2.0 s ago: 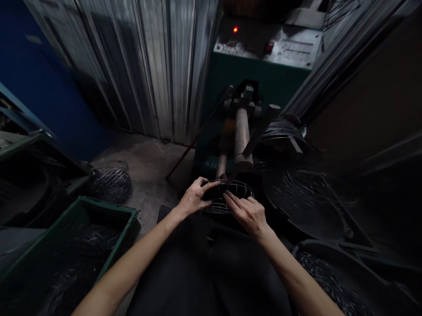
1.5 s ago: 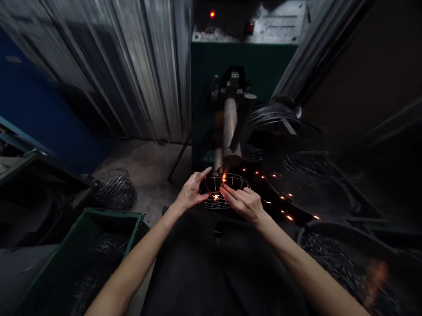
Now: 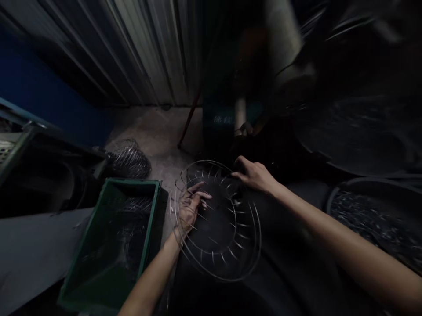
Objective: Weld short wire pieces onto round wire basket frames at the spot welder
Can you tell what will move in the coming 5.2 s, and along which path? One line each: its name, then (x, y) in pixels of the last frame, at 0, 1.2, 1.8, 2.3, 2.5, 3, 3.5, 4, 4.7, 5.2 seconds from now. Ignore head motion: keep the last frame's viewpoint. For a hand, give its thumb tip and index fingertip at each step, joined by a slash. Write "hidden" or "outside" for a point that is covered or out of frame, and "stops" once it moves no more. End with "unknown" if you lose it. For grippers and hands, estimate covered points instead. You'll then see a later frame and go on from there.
round wire basket: (216, 220) (244, 170) (290, 71) (247, 171) (241, 178) (237, 172) (236, 172) (231, 168) (226, 161) (226, 155)
left hand: (201, 195)/(202, 185) (214, 153)/(233, 148) (230, 104)/(258, 106) (225, 146)/(243, 138) (223, 149)/(239, 142) (220, 144)/(234, 137) (222, 140)/(235, 132) (218, 140)/(229, 131) (213, 137)/(219, 127) (211, 134)/(216, 124)
right hand: (233, 173)/(233, 168) (325, 146)/(319, 141) (318, 120)/(316, 112) (335, 144)/(330, 129) (313, 130)/(302, 125) (265, 124)/(261, 123) (263, 121)/(260, 121) (276, 121)/(271, 123) (273, 122)/(268, 123) (277, 131)/(274, 129)

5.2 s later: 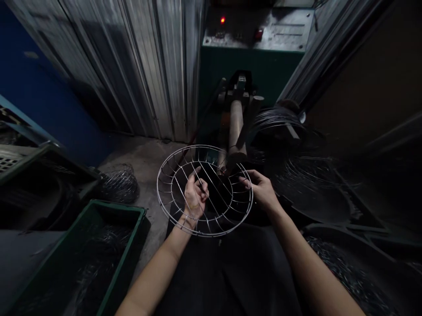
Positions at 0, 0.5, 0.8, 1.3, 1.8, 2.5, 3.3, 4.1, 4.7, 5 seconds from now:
round wire basket: (205, 190) (203, 188) (203, 187) (200, 184) (200, 179) (199, 177) (201, 176) stops
left hand: (195, 174)/(201, 167) (194, 172)/(200, 174) (194, 170)/(198, 173) (192, 170)/(194, 175) (192, 165)/(195, 173) (189, 167)/(193, 175) (192, 169)/(196, 175) (193, 169)/(197, 173) (196, 171)/(196, 174) (196, 171)/(197, 174)
right hand: (239, 179)/(240, 176) (239, 181)/(240, 179) (233, 175)/(235, 175) (237, 178)/(237, 176) (237, 179)/(238, 177) (238, 180)/(239, 179) (236, 185)/(239, 182) (235, 178)/(237, 179) (237, 184)/(238, 184) (235, 187)/(237, 185)

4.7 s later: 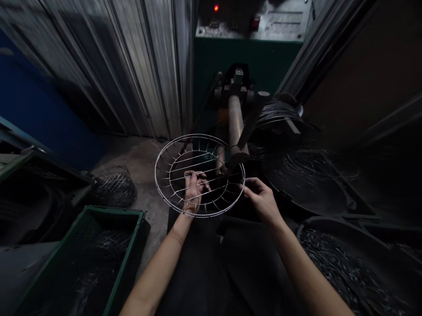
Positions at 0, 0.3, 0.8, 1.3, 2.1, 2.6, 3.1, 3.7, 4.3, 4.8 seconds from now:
round wire basket: (200, 176) (200, 174) (200, 176) (197, 174) (199, 176) (200, 181) (202, 186) (199, 179) stops
left hand: (196, 172)/(196, 174) (196, 172)/(196, 175) (196, 173)/(196, 175) (193, 175)/(195, 176) (203, 179)/(198, 171) (206, 171)/(210, 167) (205, 171)/(208, 170) (200, 166)/(201, 164) (198, 161)/(208, 162) (196, 161)/(207, 163)
right hand: (239, 183)/(240, 182) (238, 186)/(239, 184) (240, 190)/(242, 188) (236, 184)/(238, 182) (240, 180)/(243, 176) (239, 175)/(246, 174) (240, 177)/(245, 174) (237, 173)/(239, 173) (240, 184)/(243, 182) (235, 174)/(238, 174)

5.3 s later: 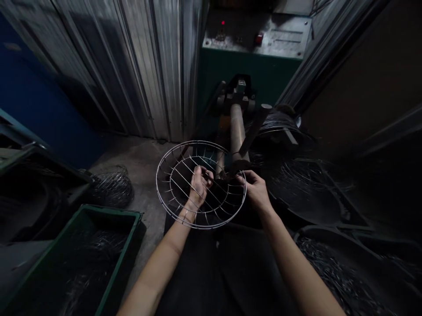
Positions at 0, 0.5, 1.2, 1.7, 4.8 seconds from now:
right hand: (236, 175)/(237, 175) (240, 182)/(240, 182) (239, 183)/(239, 183) (240, 187)/(241, 187) (241, 190)/(243, 189)

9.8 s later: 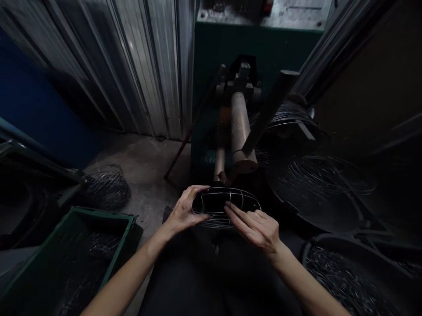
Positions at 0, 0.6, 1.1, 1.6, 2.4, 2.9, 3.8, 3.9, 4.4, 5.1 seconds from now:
wire basket frame with few spokes: (226, 207) (225, 200) (224, 195) (226, 195) (232, 213) (227, 217) (231, 225) (229, 224) (224, 205) (223, 201)
short wire piece: (229, 197) (227, 191) (226, 189) (226, 189) hidden hidden hidden hidden hidden hidden
short wire piece: hidden hidden hidden hidden hidden hidden (231, 213) (230, 210) (226, 196) (225, 190)
left hand: (210, 214)/(209, 189) (209, 207)/(209, 182) (207, 202)/(208, 181) (207, 200)/(209, 179) (210, 214)/(210, 192) (207, 222)/(203, 198) (212, 228)/(217, 204) (211, 225)/(215, 201) (208, 209)/(213, 188) (204, 204)/(201, 177)
right hand: (235, 216)/(224, 208) (232, 208)/(221, 200) (229, 205)/(221, 199) (229, 203)/(221, 199) (326, 309)/outside outside (241, 232)/(226, 224) (239, 227)/(225, 221) (233, 212)/(219, 207) (237, 214)/(223, 207)

